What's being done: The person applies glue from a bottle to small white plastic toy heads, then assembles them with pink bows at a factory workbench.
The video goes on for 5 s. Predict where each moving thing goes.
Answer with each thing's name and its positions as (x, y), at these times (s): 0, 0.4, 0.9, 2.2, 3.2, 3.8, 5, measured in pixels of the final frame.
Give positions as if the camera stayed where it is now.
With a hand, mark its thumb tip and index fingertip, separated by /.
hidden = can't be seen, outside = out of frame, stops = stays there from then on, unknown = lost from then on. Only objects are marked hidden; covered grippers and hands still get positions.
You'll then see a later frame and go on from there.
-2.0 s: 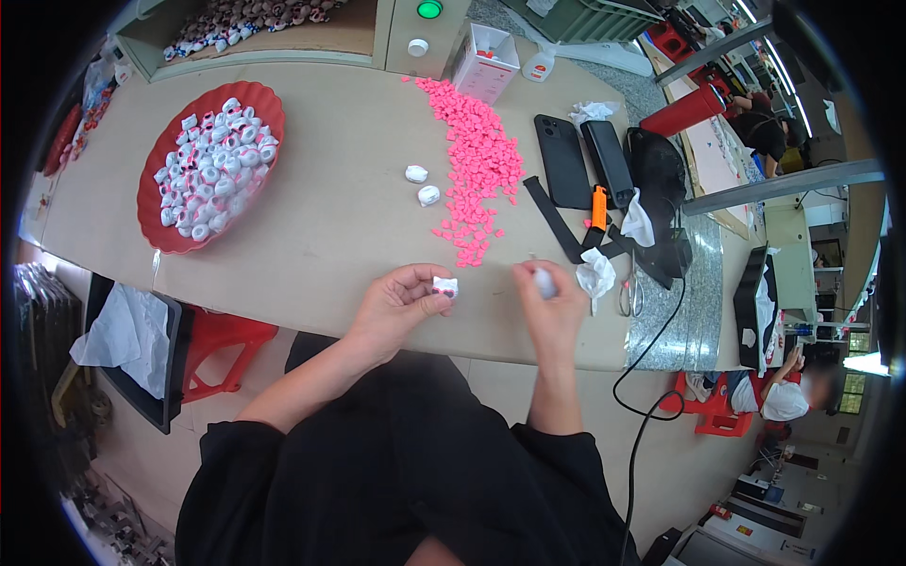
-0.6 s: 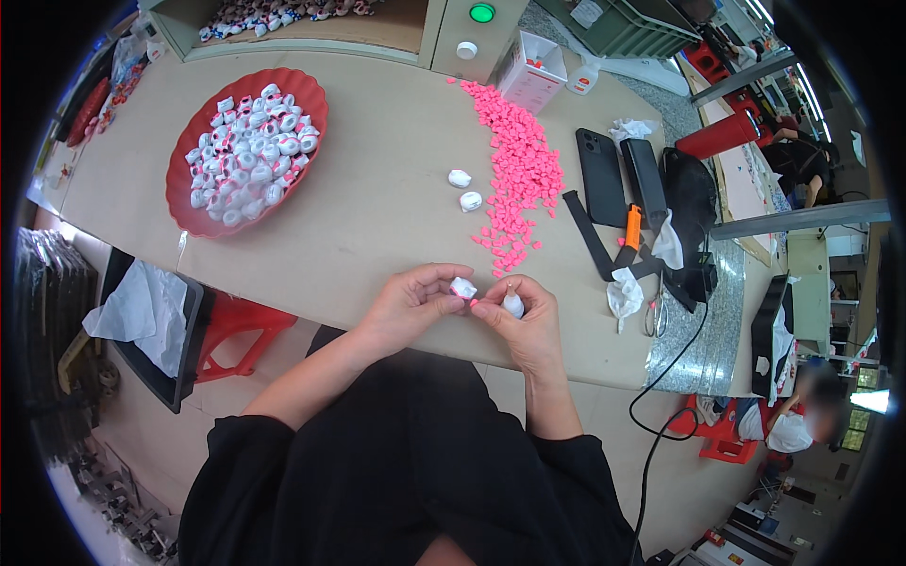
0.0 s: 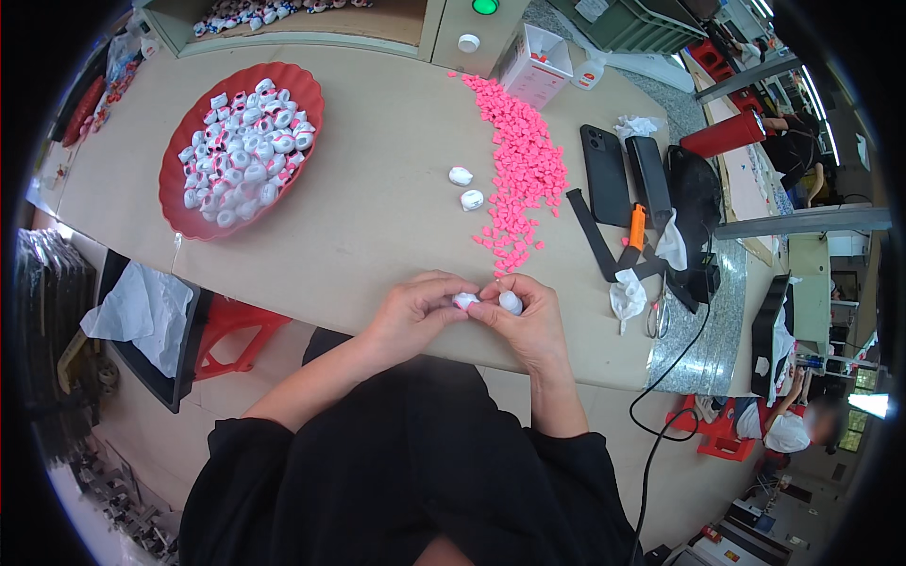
small glue bottle: (510, 301) (506, 300) (499, 308) (491, 317) (536, 277) (525, 279) hidden
white plastic toy head: (471, 200) (471, 200) (471, 200) (471, 200) (456, 210) (441, 257) (444, 260)
left hand: (465, 314)/(475, 293) (464, 304)/(470, 283) (459, 295)/(468, 280) (460, 289)/(468, 278) (452, 214)/(465, 204) (444, 276)/(453, 249) (444, 276)/(452, 251)
right hand: (474, 309)/(486, 299) (471, 299)/(474, 290) (471, 301)/(472, 289) (469, 306)/(475, 291) (530, 282)/(532, 261) (522, 281)/(530, 267) unknown

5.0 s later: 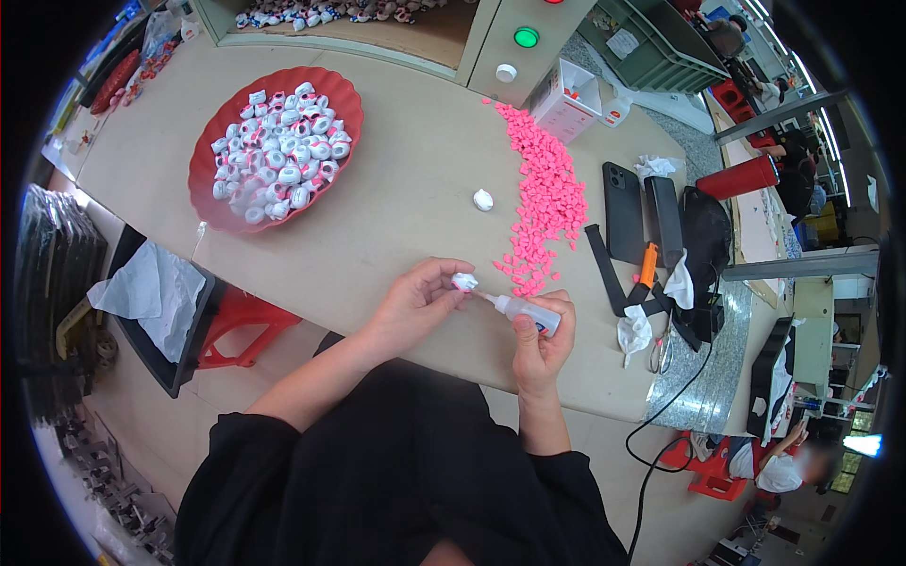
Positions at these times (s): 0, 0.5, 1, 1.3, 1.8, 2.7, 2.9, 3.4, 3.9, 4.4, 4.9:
small glue bottle: hidden (528, 312) (521, 315) (525, 316) (523, 314) (524, 316) (524, 315) (526, 315) (577, 302) (662, 326) (590, 353)
white plastic toy head: (464, 282) (464, 281) (463, 282) (463, 283) (463, 284) (462, 282) (462, 281) (462, 279) (455, 280) (478, 291) (490, 307)
crumpled white tissue: (634, 331) (634, 331) (634, 331) (634, 331) (634, 331) (634, 331) (634, 331) (634, 331) (634, 331) (633, 329) (552, 364)

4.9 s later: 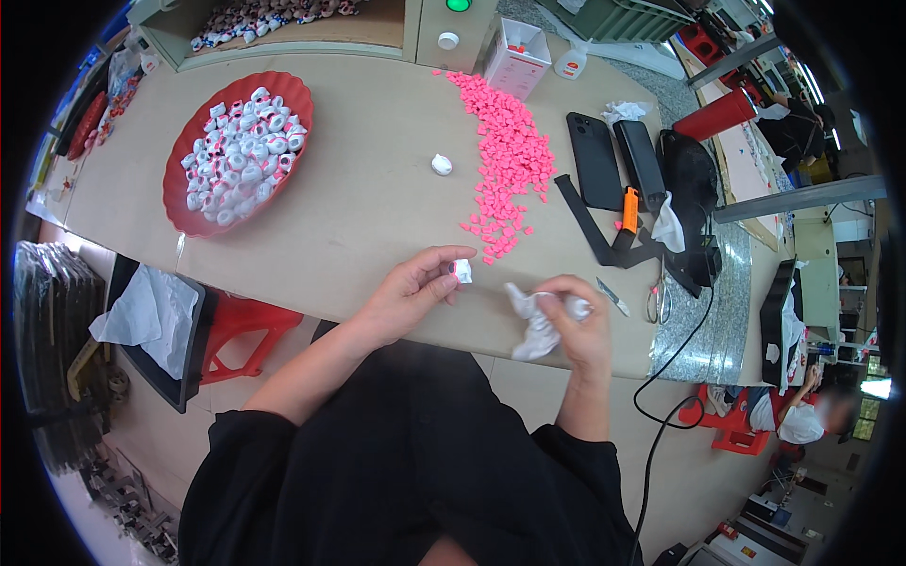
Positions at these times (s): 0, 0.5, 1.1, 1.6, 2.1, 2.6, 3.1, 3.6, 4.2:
small glue bottle: (576, 307) (512, 282) (519, 296) (561, 270) (539, 255) (515, 290) (508, 292) (500, 296) (487, 305)
crumpled white tissue: (535, 323) (484, 322) (492, 331) (594, 280) stops
left hand: (458, 284)/(476, 260) (462, 296)/(479, 276) (455, 290)/(472, 269) (446, 273)/(455, 250) (448, 277)/(457, 254) (455, 282)/(463, 261) (455, 291)/(466, 269) (452, 275)/(461, 259) (453, 275)/(463, 262)
right hand: (542, 299)/(543, 293) (479, 283)/(480, 284) (485, 312)/(491, 305) (542, 263)/(545, 253) (530, 257)/(525, 242) (474, 284)/(477, 274) (470, 285)/(476, 277) (466, 278)/(468, 267) (467, 285)/(470, 275)

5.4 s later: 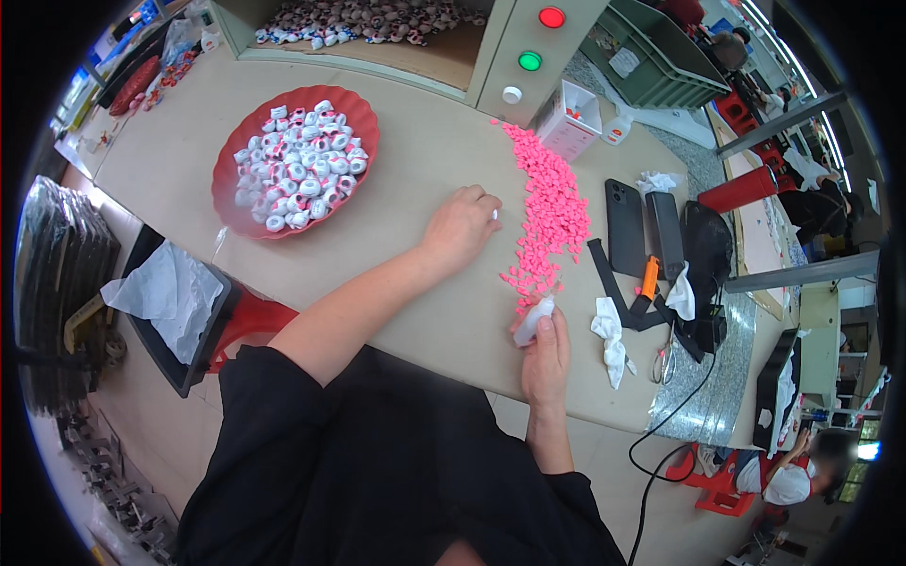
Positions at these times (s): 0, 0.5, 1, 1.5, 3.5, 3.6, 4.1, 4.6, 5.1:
small glue bottle: (535, 320) (556, 303) (532, 320) hidden (525, 322) (525, 322) (585, 304) (580, 328) (562, 321)
white plastic toy head: (493, 214) (466, 289) stops
left hand: (499, 228)/(498, 209) (468, 305)/(476, 283) stops
right hand: (549, 320)/(541, 302) (556, 312)/(565, 294) (522, 323)/(538, 310) unknown

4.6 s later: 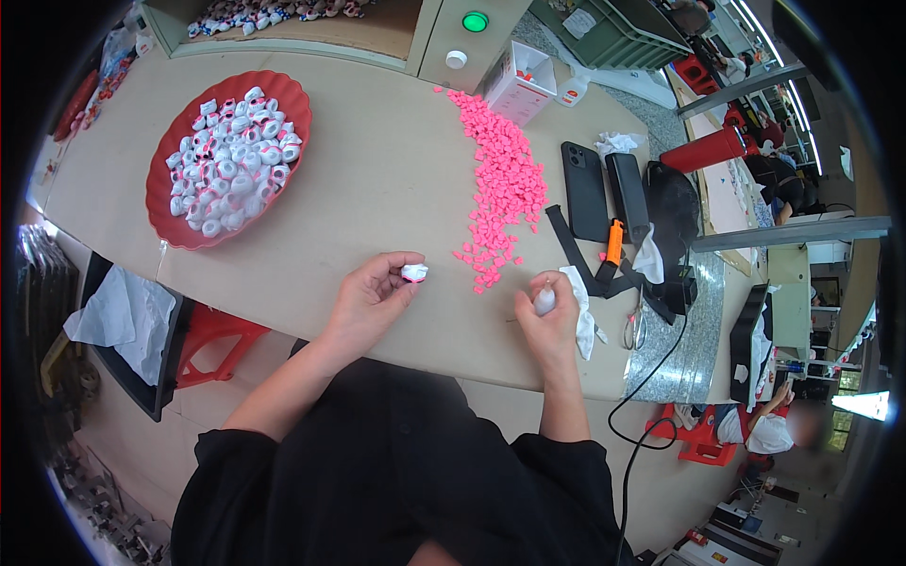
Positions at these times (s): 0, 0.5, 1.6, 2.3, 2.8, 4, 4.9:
small glue bottle: (544, 300) (524, 295) (482, 297) (474, 298) (459, 312) (576, 274) (574, 293)
white plastic toy head: (413, 272) (414, 273) (431, 290) (426, 282) (420, 284) hidden hidden
tiny pink bow: hidden (493, 285) (435, 297) (433, 283) (427, 290) hidden hidden
left hand: (416, 290)/(423, 263) (416, 291)/(425, 264) (428, 301)/(440, 279) (426, 292)/(435, 273) (424, 291)/(433, 275) (385, 38)/(393, 35) outside
right hand: (517, 299)/(530, 283) (502, 289)/(511, 290) (443, 300)/(454, 294) (437, 289)/(439, 280) (434, 300)/(438, 286) (561, 255)/(562, 255) (554, 280)/(556, 286)

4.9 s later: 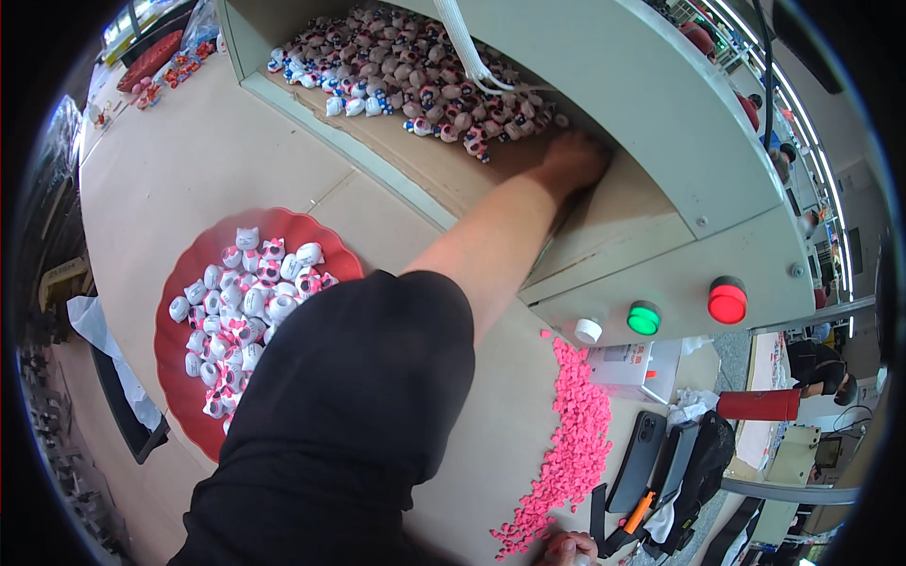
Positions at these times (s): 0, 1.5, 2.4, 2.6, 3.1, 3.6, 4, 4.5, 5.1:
small glue bottle: (582, 559) (571, 547) (568, 534) (566, 537) (552, 538) (538, 557) outside outside outside
handful of white toy cat figures: hidden (542, 228) (479, 487) (471, 500) stops
white toy cat figure: hidden hidden hidden (434, 482) (438, 487) (447, 533) (454, 538) stops
left hand: (602, 154)/(600, 147) (548, 228)/(549, 216) (498, 464)/(501, 434) (489, 447)/(496, 421) (436, 501)/(438, 483) (451, 548)/(464, 526) stops
right hand: (570, 543)/(570, 546) (558, 529)/(560, 528) (556, 525)/(553, 519) (569, 528)/(572, 516) (559, 545)/(567, 518) outside/(560, 545) outside/(536, 559) outside outside

